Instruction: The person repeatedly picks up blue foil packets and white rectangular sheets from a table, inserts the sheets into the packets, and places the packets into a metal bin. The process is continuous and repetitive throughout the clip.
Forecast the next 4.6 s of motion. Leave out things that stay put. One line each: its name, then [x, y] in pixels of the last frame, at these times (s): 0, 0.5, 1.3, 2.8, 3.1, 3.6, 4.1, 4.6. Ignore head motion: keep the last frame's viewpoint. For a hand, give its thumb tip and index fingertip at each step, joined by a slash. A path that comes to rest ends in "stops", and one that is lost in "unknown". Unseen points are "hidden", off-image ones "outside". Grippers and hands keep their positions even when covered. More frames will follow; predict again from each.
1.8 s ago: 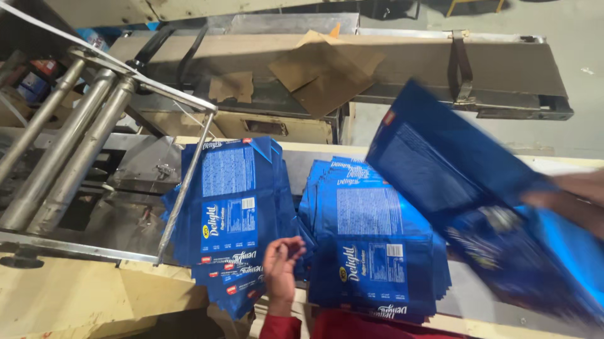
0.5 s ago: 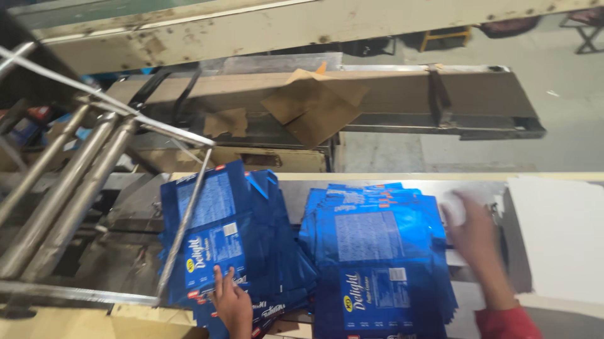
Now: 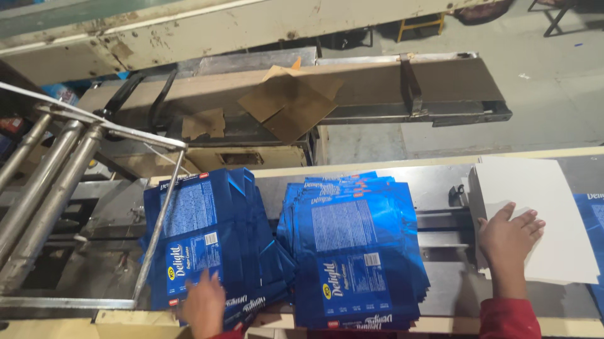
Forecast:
blue foil packet: [351, 254] [351, 254] [351, 254] [332, 241] [338, 249] [368, 240] [215, 244] [211, 237]
white rectangular sheet: [536, 218] [576, 235] [493, 304] [437, 265] [422, 279] hidden hidden hidden
left hand: [224, 266]/[212, 255] [374, 250]/[369, 226] [398, 266]/[393, 249] [356, 243]/[362, 237] [365, 253]/[367, 252] [391, 270]/[389, 273] [242, 213]/[241, 204] [170, 250]/[156, 263]
right hand: [474, 208]/[515, 191] [561, 290]/[566, 264] [546, 328]/[548, 315] [462, 290]/[471, 283] [446, 297]/[448, 289] [363, 271]/[355, 260] [272, 225]/[265, 222] [237, 220]/[234, 188]

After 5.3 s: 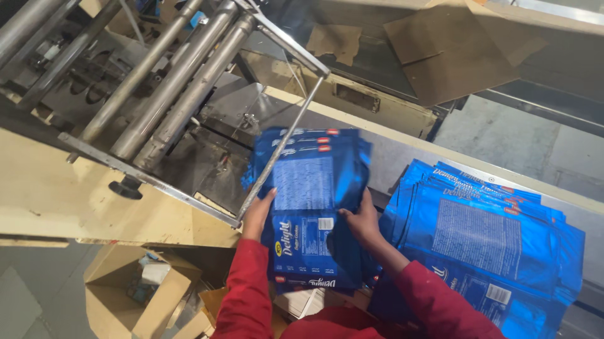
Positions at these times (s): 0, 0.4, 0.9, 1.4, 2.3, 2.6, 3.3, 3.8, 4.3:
blue foil packet: [310, 212] [351, 183] [331, 188] [325, 189] stops
blue foil packet: [474, 266] [474, 266] [474, 266] [474, 266] [467, 276] [445, 270] [478, 273] [486, 281] [465, 282]
pile of blue foil packets: [310, 212] [348, 188] [339, 191] stops
white rectangular sheet: hidden hidden hidden outside outside outside [545, 329] hidden hidden
left hand: [283, 176]/[259, 172] [334, 145]/[318, 114] [313, 159]/[290, 141] [477, 296]/[486, 268] [492, 289]/[496, 284] [487, 286]/[494, 282] [497, 310]/[491, 314] [491, 316]/[488, 319] [399, 240]/[416, 231]
right hand: [333, 205]/[356, 174] [370, 197]/[403, 183] [353, 188]/[392, 171] outside outside outside outside/[520, 324] [490, 326]/[510, 318] outside/[542, 327]

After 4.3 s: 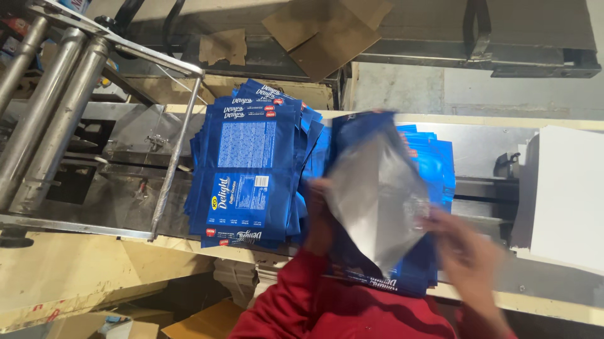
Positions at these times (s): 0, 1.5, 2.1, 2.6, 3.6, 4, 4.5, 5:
blue foil packet: [373, 198] [247, 167] [247, 167] hidden hidden hidden hidden hidden
blue foil packet: hidden [363, 207] [377, 211] [288, 163] [247, 168] stops
blue foil packet: hidden hidden hidden [384, 206] [384, 206] [379, 206] [369, 210] [366, 209]
white rectangular sheet: [571, 198] [573, 216] [434, 249] hidden hidden hidden hidden hidden
white rectangular sheet: hidden [593, 199] [593, 199] [593, 199] [586, 200] [578, 200] [543, 208] [552, 208]
left hand: [315, 185]/[327, 174] [406, 210]/[410, 209] [420, 226]/[420, 227] [255, 166]/[256, 156] [416, 217]/[419, 196] [406, 218]/[410, 211] [400, 211]/[399, 209] [393, 212]/[397, 211]
right hand: [440, 232]/[438, 210] [538, 270]/[555, 263] [448, 274]/[446, 264] [562, 205]/[585, 194] [550, 231]/[550, 224] [541, 234]/[540, 215] [522, 269]/[534, 276] [514, 259]/[527, 259]

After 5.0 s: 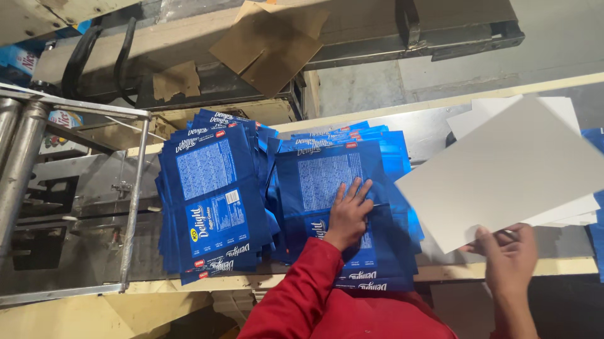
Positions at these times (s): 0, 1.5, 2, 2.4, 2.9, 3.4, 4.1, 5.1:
blue foil packet: [335, 212] [219, 193] [218, 194] [218, 194] [218, 194] [218, 194] [218, 194] hidden
blue foil packet: hidden [352, 217] [346, 219] [331, 214] [328, 216] [357, 221] [315, 199] [200, 200]
white rectangular sheet: [562, 198] [517, 166] [533, 173] [492, 181] [462, 194] hidden hidden hidden
left hand: [365, 208]/[368, 206] [254, 177]/[248, 157] [396, 216]/[395, 214] [368, 202]/[370, 202] [368, 211]/[371, 210] [392, 229]/[394, 227] [256, 201]/[260, 187] [373, 206]/[369, 187]
right hand: [479, 229]/[491, 227] [478, 193]/[509, 165] [545, 243]/[551, 238] [477, 230]/[486, 231] [460, 235]/[463, 233] [397, 256]/[391, 242] [469, 217]/[465, 218] [555, 196]/[560, 188]

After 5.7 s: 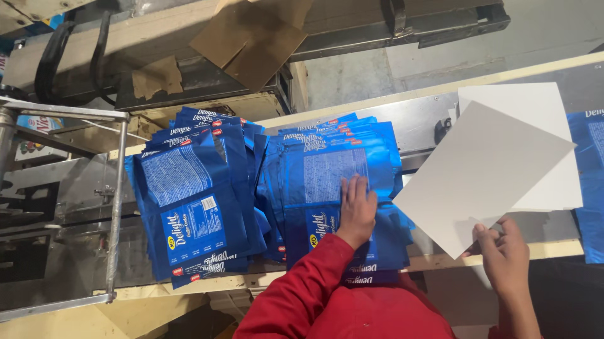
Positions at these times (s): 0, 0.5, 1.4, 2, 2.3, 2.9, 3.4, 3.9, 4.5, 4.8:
blue foil packet: [338, 205] [320, 200] [319, 201] [323, 205] [309, 199] [337, 205] [184, 187] [198, 188] stops
blue foil packet: hidden hidden hidden hidden hidden hidden [330, 213] [330, 213] [328, 204] [323, 202]
white rectangular sheet: [483, 179] [487, 181] [480, 167] [397, 216] [404, 217] [332, 192] hidden hidden hidden hidden
white rectangular sheet: [538, 118] [538, 118] [538, 118] [538, 118] [538, 118] [538, 118] [538, 118] [476, 154] [527, 175] [460, 186]
left hand: [374, 207]/[375, 194] [368, 198]/[367, 188] [361, 191]/[362, 188] [375, 209]/[374, 211] [357, 204]/[358, 206] [308, 203]/[310, 196] [218, 167]/[218, 147] [338, 194]/[338, 186] [379, 204]/[374, 188] [371, 196]/[372, 191]
right hand: [479, 228]/[483, 223] [478, 230]/[481, 223] [466, 220]/[471, 210] [409, 245]/[408, 240] [427, 244]/[419, 233] [440, 224]/[425, 220] [466, 186]/[516, 159] [463, 188]/[498, 161] [522, 248]/[555, 224] [500, 229]/[491, 229]

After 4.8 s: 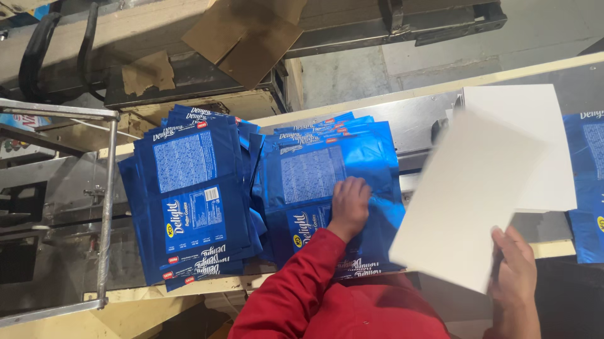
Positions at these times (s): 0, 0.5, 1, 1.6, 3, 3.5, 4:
blue foil packet: [319, 202] [315, 199] [345, 213] [176, 213] [186, 203] stops
blue foil packet: hidden hidden hidden [332, 206] [332, 197] [321, 197] [322, 197]
white rectangular sheet: [467, 201] [393, 215] hidden hidden hidden hidden hidden
white rectangular sheet: [528, 137] [528, 137] [528, 137] [528, 137] [537, 157] outside [406, 220]
left hand: [368, 196]/[368, 191] [347, 189]/[349, 191] [382, 220]/[384, 218] [131, 204]/[129, 206] [378, 195]/[373, 186] [362, 193]/[360, 192] [360, 198]/[360, 200]
right hand: [495, 230]/[486, 230] [419, 233]/[424, 226] [385, 236]/[378, 225] [486, 172]/[517, 158] [433, 180]/[485, 154] [584, 203]/[577, 197] [414, 235]/[411, 233]

